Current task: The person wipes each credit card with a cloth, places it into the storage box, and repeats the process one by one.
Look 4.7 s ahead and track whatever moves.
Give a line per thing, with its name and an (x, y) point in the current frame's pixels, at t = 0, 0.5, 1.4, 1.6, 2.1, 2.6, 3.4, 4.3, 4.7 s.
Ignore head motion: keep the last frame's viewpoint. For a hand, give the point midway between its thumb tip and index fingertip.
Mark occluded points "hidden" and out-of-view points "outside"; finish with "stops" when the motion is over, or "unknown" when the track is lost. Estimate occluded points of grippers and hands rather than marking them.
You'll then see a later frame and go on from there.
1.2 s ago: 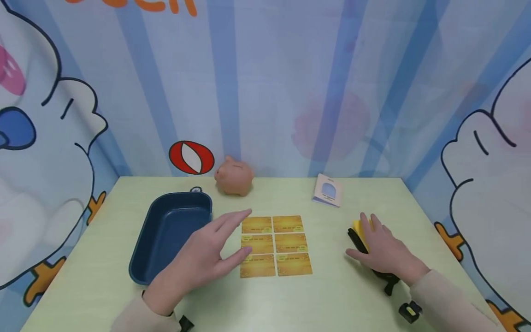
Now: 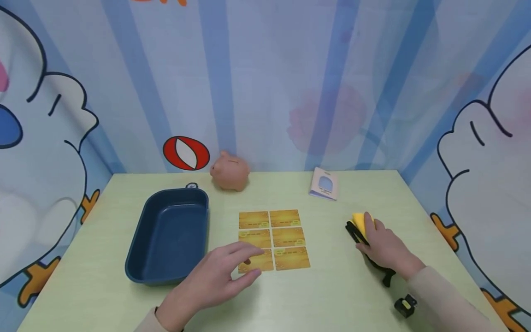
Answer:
left hand: (263, 257) (265, 263) (248, 251) (249, 252) (249, 256) (250, 255) (249, 260) (247, 256) (249, 248)

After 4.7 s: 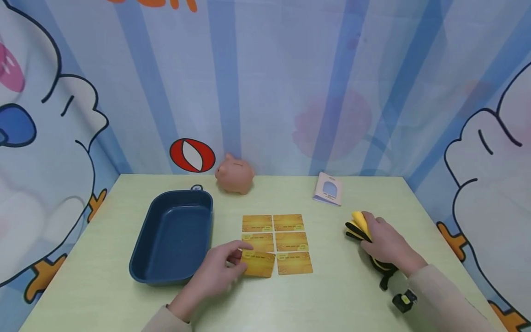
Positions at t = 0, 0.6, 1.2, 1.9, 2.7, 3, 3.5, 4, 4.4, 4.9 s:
yellow and black cloth: (361, 227) (347, 219) (317, 217) (289, 228) (287, 227) (285, 226) (287, 227) (293, 226) (293, 225) (300, 222)
gold credit card: (257, 264) (268, 251) (279, 238) (273, 236) (266, 233) (268, 232) (270, 230) (272, 228) (273, 227) (275, 224)
left hand: (251, 251) (259, 237) (268, 229) (277, 223) (275, 219) (275, 218) (275, 221) (269, 219) (267, 217) (264, 216)
right hand: (353, 222) (339, 212) (309, 210) (286, 220) (274, 224) (276, 221) (277, 222) (285, 221) (287, 220) (294, 217)

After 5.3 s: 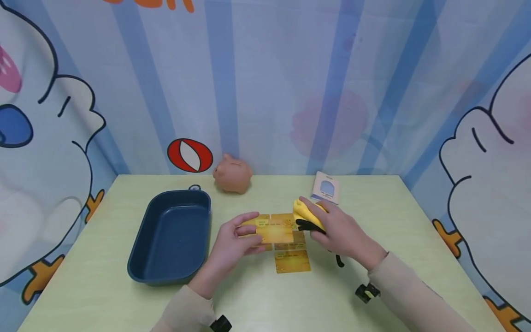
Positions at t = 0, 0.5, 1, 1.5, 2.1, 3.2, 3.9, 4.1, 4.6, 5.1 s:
yellow and black cloth: (309, 217) (317, 212) (313, 213) (311, 213) (306, 213) (280, 225) (273, 225) (273, 224) (278, 224) (284, 224)
gold credit card: (274, 231) (273, 234) (269, 233) (271, 225) (273, 226) (258, 223) (254, 222) (254, 222) (259, 221) (261, 222)
right hand: (302, 211) (309, 207) (305, 207) (303, 207) (298, 207) (272, 223) (266, 223) (267, 222) (272, 222) (278, 221)

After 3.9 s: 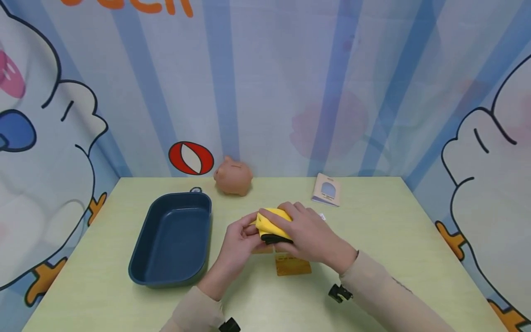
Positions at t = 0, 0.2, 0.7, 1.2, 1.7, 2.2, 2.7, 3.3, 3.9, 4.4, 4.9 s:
yellow and black cloth: (274, 227) (274, 227) (278, 226) (284, 226) (288, 225) (297, 223) (304, 226) (305, 227) stops
gold credit card: (255, 224) (254, 224) (259, 223) (261, 225) (261, 224) (258, 224) (222, 207) (188, 205) (189, 217) stops
left hand: (267, 217) (266, 217) (263, 216) (257, 215) (252, 213) (246, 214) (213, 198) (183, 196) (185, 209) stops
right hand: (266, 225) (267, 224) (272, 224) (278, 223) (282, 221) (289, 220) (296, 221) (298, 221) (296, 224) stops

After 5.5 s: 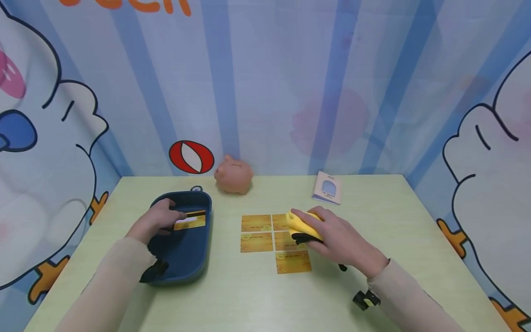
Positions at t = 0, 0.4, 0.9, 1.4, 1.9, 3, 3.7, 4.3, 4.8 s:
yellow and black cloth: (303, 228) (309, 225) (314, 221) (314, 222) (312, 222) (309, 224) stops
left hand: (185, 207) (199, 194) (243, 211) (260, 233) (251, 233) (253, 237) stops
right hand: (296, 222) (301, 219) (305, 215) (304, 216) (303, 218) (300, 218) stops

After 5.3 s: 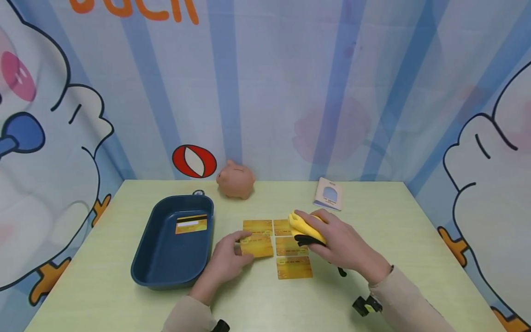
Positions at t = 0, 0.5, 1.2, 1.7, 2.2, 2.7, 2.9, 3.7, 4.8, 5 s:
yellow and black cloth: (306, 228) (301, 226) (285, 233) (281, 234) (278, 232) (281, 229) (284, 229) (300, 228) (308, 224) (308, 224)
gold credit card: (256, 245) (263, 239) (266, 234) (265, 232) (264, 230) (263, 227) (264, 228) (271, 230) stops
left hand: (253, 239) (258, 230) (271, 226) (275, 224) (273, 221) (269, 219) (266, 219) (261, 220) (259, 228) (260, 227)
right hand: (298, 223) (292, 221) (279, 228) (272, 232) (270, 230) (274, 226) (277, 225) (292, 226) (297, 219) (297, 219)

